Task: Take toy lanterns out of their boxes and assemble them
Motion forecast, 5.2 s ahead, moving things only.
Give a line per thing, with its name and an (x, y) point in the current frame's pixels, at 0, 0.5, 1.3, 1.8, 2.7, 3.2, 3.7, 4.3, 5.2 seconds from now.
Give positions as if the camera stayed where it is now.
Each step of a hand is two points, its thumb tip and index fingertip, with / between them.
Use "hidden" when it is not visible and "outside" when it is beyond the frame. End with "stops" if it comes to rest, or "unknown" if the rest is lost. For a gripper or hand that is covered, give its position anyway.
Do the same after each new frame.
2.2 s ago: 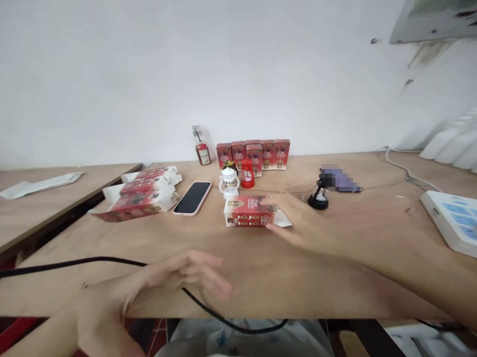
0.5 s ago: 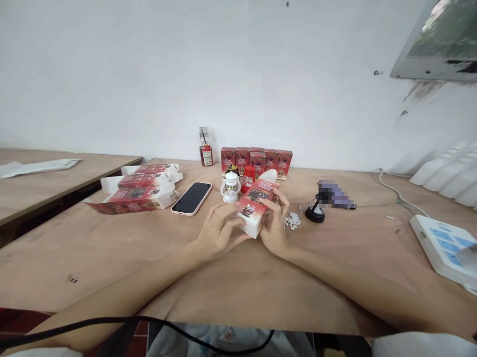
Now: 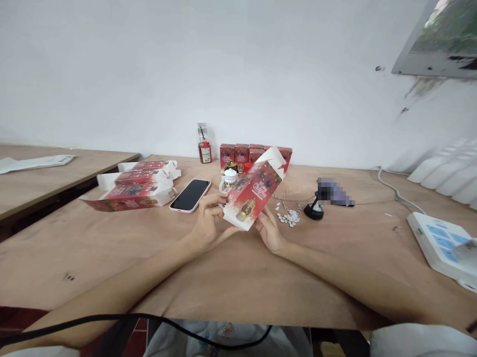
red Christmas lantern box: (254, 192) (255, 196) (269, 193) (272, 197) (216, 124) (152, 243) (105, 226) (117, 214) (108, 215)
black toy lantern: (316, 203) (316, 203) (316, 203) (316, 203) (316, 203) (316, 203) (316, 203) (316, 203) (237, 207)
left hand: (242, 226)/(226, 215) (241, 225)/(230, 210) (238, 234)/(245, 222) (239, 226)/(235, 224) unknown
right hand: (256, 212)/(249, 197) (250, 216)/(242, 211) (259, 214)/(254, 209) (253, 219)/(255, 212) (228, 175)/(233, 157) (210, 247)/(212, 226) (310, 193)/(315, 175) (314, 194)/(318, 187) (251, 206)/(245, 195)

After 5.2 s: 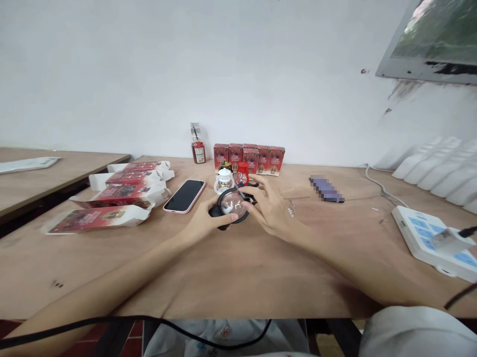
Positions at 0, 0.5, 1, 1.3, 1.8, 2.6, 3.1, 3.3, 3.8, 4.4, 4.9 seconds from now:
black toy lantern: (232, 205) (231, 210) (242, 231) (242, 232) (241, 225) (238, 203) (235, 198) (235, 197) (236, 197) (245, 212) (260, 203)
left hand: (240, 218)/(236, 204) (237, 222)/(229, 201) (242, 248)/(244, 221) (243, 245)/(245, 222) (245, 236)/(244, 216) (240, 205)/(241, 197) (238, 206)/(235, 193) (237, 206)/(235, 194) (238, 207)/(234, 194) (235, 204)/(241, 198) (250, 195)/(245, 197)
right hand: (246, 204)/(240, 194) (254, 199)/(254, 209) (276, 202)/(259, 214) (261, 212)/(256, 219) (263, 207)/(261, 214) (292, 179)/(289, 182) (272, 196)/(269, 197) (268, 199)/(268, 196) (267, 198)/(265, 194) (252, 219)/(245, 198) (269, 211)/(263, 193)

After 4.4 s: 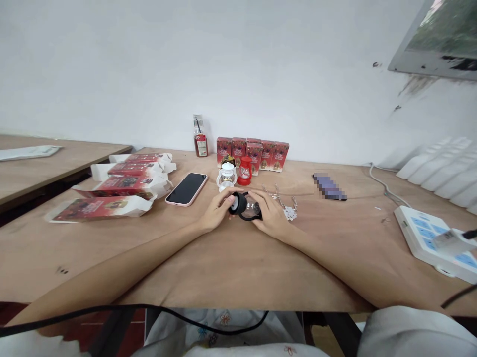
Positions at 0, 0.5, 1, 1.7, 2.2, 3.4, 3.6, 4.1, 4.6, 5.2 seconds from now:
black toy lantern: (247, 206) (262, 198) (277, 191) (279, 190) (280, 189) (281, 189) (282, 189) stops
left hand: (237, 198)/(243, 192) (252, 189)/(248, 191) (264, 183)/(263, 186) (255, 188)/(258, 186) (265, 185)/(268, 181) (273, 192)/(267, 188) (272, 189)/(267, 188) (271, 188)/(267, 190) (271, 188)/(276, 183) (276, 198)/(281, 186)
right hand: (254, 213)/(247, 192) (271, 207)/(265, 188) (287, 201)/(282, 184) (287, 199)/(285, 184) stops

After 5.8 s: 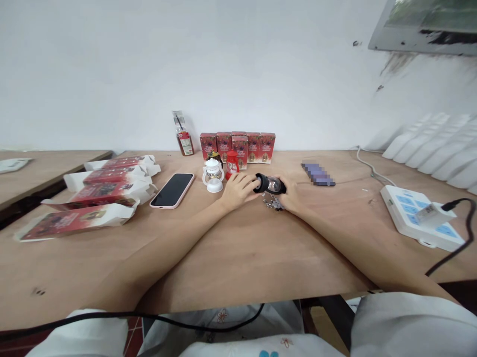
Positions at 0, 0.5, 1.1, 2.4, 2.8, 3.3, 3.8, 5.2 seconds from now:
black toy lantern: (271, 184) (270, 186) (268, 188) (269, 184) (268, 185) (268, 187) (267, 185) (287, 170)
left hand: (262, 194)/(259, 184) (262, 197)/(257, 186) (262, 198)/(257, 188) (258, 185)/(258, 179) (253, 189)/(259, 181) (252, 190)/(259, 182) (252, 187)/(255, 177) (281, 202)/(282, 202)
right hand: (272, 191)/(268, 179) (274, 193)/(266, 181) (271, 195)/(265, 181) (278, 194)/(272, 177) (277, 194)/(270, 178) (276, 193)/(270, 178) (278, 195)/(271, 178) (287, 185)/(292, 175)

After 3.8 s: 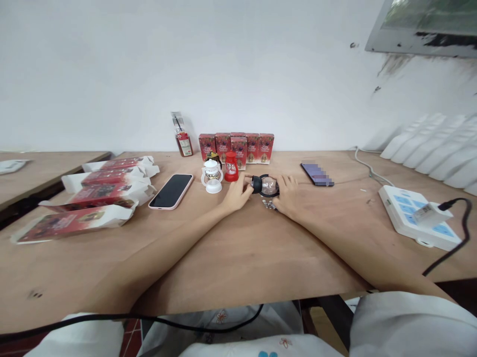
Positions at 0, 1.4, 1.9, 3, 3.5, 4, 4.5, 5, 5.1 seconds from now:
black toy lantern: (266, 185) (285, 170) (276, 175) (269, 182) (269, 183) (267, 186) stops
left hand: (250, 188)/(254, 178) (280, 202)/(280, 203) (265, 188)/(262, 174) (256, 187)/(258, 180) (254, 185)/(257, 183) (253, 185)/(251, 187) (253, 187)/(251, 187) stops
right hand: (277, 195)/(270, 178) (286, 186)/(291, 176) (282, 190)/(279, 174) (277, 193)/(270, 178) stops

